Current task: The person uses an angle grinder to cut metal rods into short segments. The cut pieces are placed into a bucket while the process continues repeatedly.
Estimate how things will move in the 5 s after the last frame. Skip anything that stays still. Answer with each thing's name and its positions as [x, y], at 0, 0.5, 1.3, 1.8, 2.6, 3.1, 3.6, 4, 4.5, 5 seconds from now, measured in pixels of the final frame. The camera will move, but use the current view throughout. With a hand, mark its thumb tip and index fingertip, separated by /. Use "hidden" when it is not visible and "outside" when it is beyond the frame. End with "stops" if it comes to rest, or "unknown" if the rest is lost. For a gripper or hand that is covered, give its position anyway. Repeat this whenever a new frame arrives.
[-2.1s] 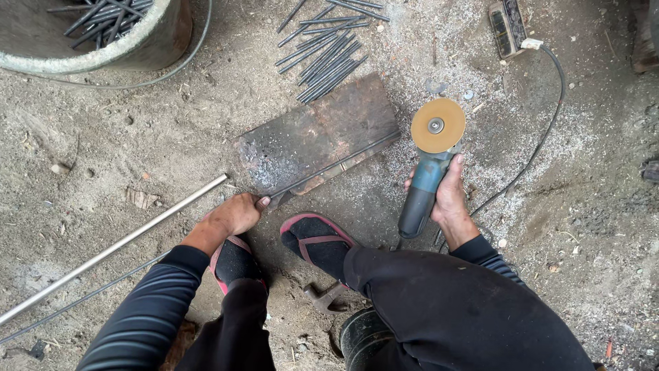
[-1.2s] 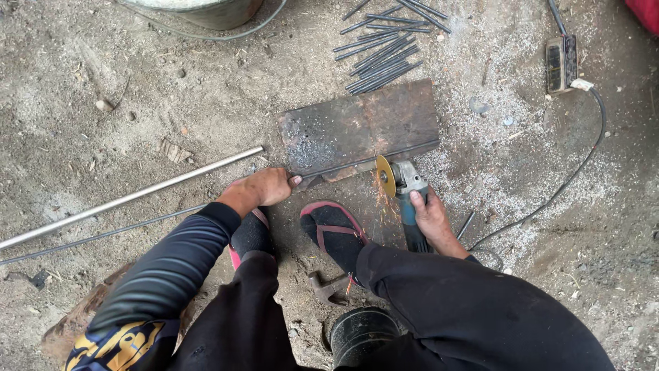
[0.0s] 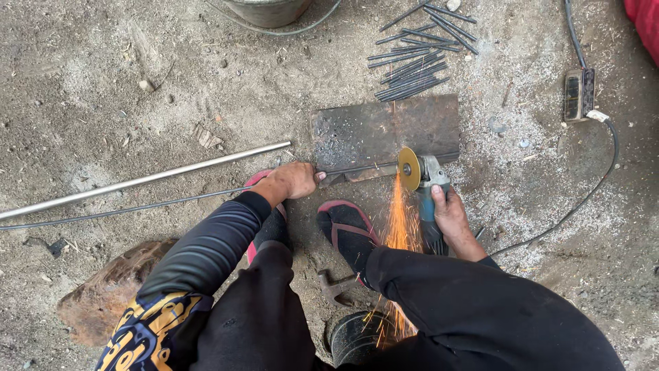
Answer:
blue angle grinder with yellow disc: [429, 192] [429, 190] [429, 188] [430, 191] [473, 145] [493, 185] [486, 189] [485, 192] [482, 194] [474, 196]
long thin dark metal rod: [328, 174] [329, 174] [329, 174] [330, 171] [279, 183] [321, 167] [318, 181] [319, 182] [316, 180] [312, 181]
left hand: [324, 174]/[305, 180] [322, 174]/[305, 178] [326, 172]/[306, 182] [323, 172]/[306, 179] [272, 182]/[269, 173] [312, 171]/[301, 176] [313, 182]/[305, 183] [317, 181]/[300, 191] [316, 180]/[294, 192] [312, 179]/[293, 188]
right hand: [435, 186]/[429, 182] [436, 185]/[431, 185] [436, 183]/[430, 184] [435, 188]/[431, 190] [513, 135]/[473, 123] [538, 183]/[491, 163] [528, 185]/[484, 167] [527, 187]/[483, 170] [523, 188]/[479, 174] [512, 191]/[469, 183]

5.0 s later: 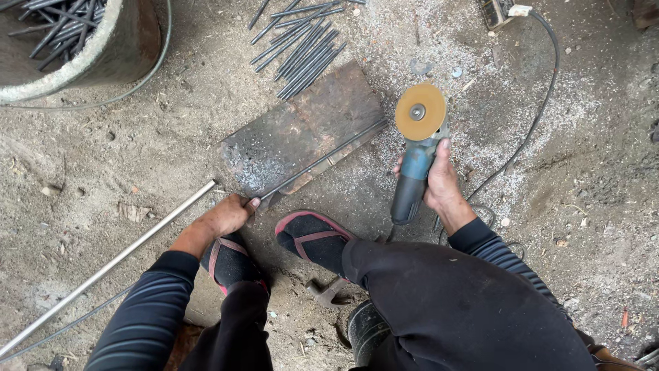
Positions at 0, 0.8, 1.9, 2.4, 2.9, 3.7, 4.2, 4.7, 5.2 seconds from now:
blue angle grinder with yellow disc: [418, 156] [380, 179] [380, 170] stops
long thin dark metal rod: [263, 199] [273, 191] [278, 188] stops
left hand: [259, 198]/[249, 212] [268, 197]/[263, 210] [275, 190]/[262, 207] stops
right hand: [450, 138]/[410, 143] [382, 174]/[382, 170] [379, 164]/[383, 161] [379, 163]/[381, 162] [379, 163]/[381, 161] [377, 162]/[380, 160] [378, 160]/[381, 159] [380, 159]/[382, 158] [383, 155]/[376, 161]

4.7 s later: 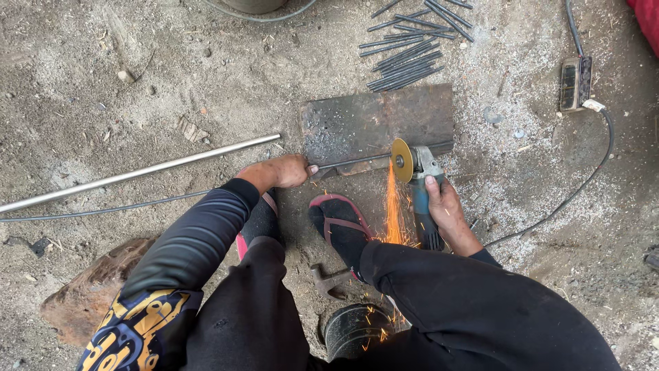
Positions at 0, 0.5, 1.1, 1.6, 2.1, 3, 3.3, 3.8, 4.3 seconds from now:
blue angle grinder with yellow disc: [423, 184] [426, 184] [482, 139] [507, 177] [487, 176] [466, 184] [425, 195] [421, 197] [425, 188]
long thin dark metal rod: [321, 168] [322, 166] [270, 173] [310, 170] [310, 172] [311, 171] [315, 171] [319, 172] [321, 170]
left hand: [317, 168]/[299, 177] [317, 169]/[300, 178] [266, 175]/[268, 165] [305, 168]/[298, 169] [306, 172]/[291, 183] [309, 170]/[292, 179] [313, 170]/[294, 180] [310, 173]/[297, 184] [315, 171]/[297, 182]
right hand: [429, 177]/[425, 178] [437, 173]/[422, 178] [524, 130]/[479, 115] [551, 178]/[501, 157] [530, 175]/[484, 159] [498, 175]/[461, 172] [432, 190]/[427, 186] [428, 193]/[428, 189] [431, 183]/[426, 186]

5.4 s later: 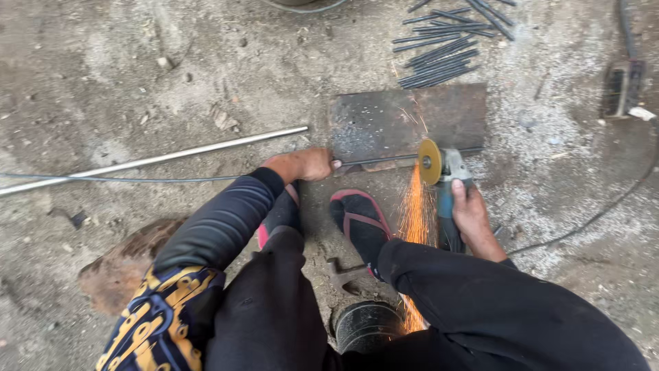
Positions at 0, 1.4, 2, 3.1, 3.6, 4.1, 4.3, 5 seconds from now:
blue angle grinder with yellow disc: [449, 185] [449, 185] [448, 187] [492, 181] [503, 179] [512, 179] [510, 179] [502, 183]
long thin dark metal rod: [344, 164] [345, 162] [346, 162] [299, 157] [331, 163] [312, 162] [315, 164] [326, 160]
left hand: [341, 163]/[326, 167] [343, 161]/[320, 172] [343, 160]/[323, 171] [287, 160]/[273, 163] [325, 163]/[311, 170] [307, 162]/[292, 177] [311, 165]/[294, 178] [324, 159]/[304, 173]
right hand: [458, 181]/[453, 180] [457, 179]/[453, 183] [457, 179]/[448, 184] [532, 174]/[497, 165] [540, 177]/[504, 166] [549, 176]/[511, 163] [549, 175]/[511, 164] [540, 180]/[503, 169]

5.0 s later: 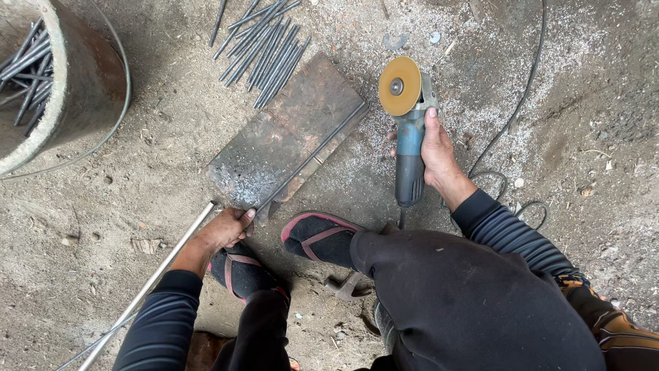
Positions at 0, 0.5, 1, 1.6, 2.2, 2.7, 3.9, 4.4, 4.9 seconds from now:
blue angle grinder with yellow disc: [410, 130] [405, 131] [368, 171] [371, 168] [371, 157] [367, 148] [365, 161] stops
long thin dark metal rod: [258, 209] [259, 206] [261, 197] [264, 198] stops
left hand: [256, 210]/[248, 234] [256, 208]/[249, 231] [257, 200]/[255, 221] [263, 197]/[251, 223] [266, 198]/[252, 223] [265, 193]/[254, 217] [265, 201]/[256, 225] stops
right hand: [435, 108]/[405, 114] [425, 110]/[399, 122] [368, 166]/[372, 154] [369, 163]/[374, 152] [372, 153]/[374, 148] [369, 141]/[374, 142] [361, 156]/[371, 147] [361, 155]/[371, 147] [359, 155]/[367, 150]

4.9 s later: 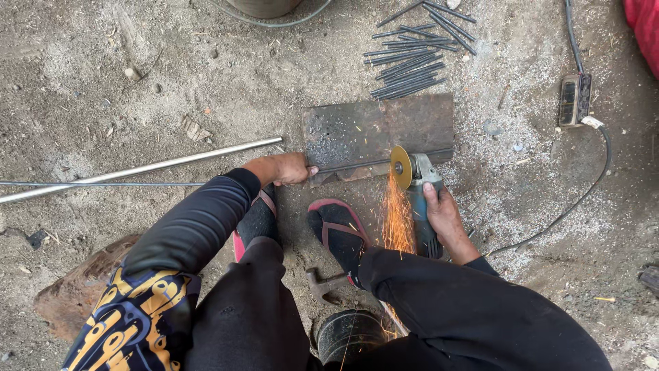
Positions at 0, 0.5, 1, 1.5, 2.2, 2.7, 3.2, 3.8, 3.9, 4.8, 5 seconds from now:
blue angle grinder with yellow disc: [422, 191] [425, 188] [469, 126] [489, 179] [476, 186] [475, 189] [473, 188] [469, 188] [461, 189] [421, 199] [422, 199]
long thin dark metal rod: [320, 171] [322, 171] [244, 178] [299, 173] [301, 172] [298, 173] [298, 174] [301, 170] [300, 169] [309, 170] [309, 171]
left hand: [320, 168]/[294, 182] [321, 169]/[299, 182] [241, 175]/[235, 169] [296, 171]/[279, 179] [300, 171]/[272, 184] [297, 171]/[271, 183] [296, 172]/[270, 186] [302, 168]/[279, 178] [299, 169]/[278, 177] [306, 169]/[280, 181] [309, 167]/[284, 178]
right hand: [427, 184]/[423, 185] [438, 177]/[423, 180] [504, 120]/[468, 111] [528, 180]/[482, 163] [512, 183]/[470, 170] [512, 185]/[469, 174] [510, 185]/[468, 174] [505, 182]/[462, 177] [492, 181]/[453, 181] [428, 195]/[432, 188] [429, 193]/[430, 189]

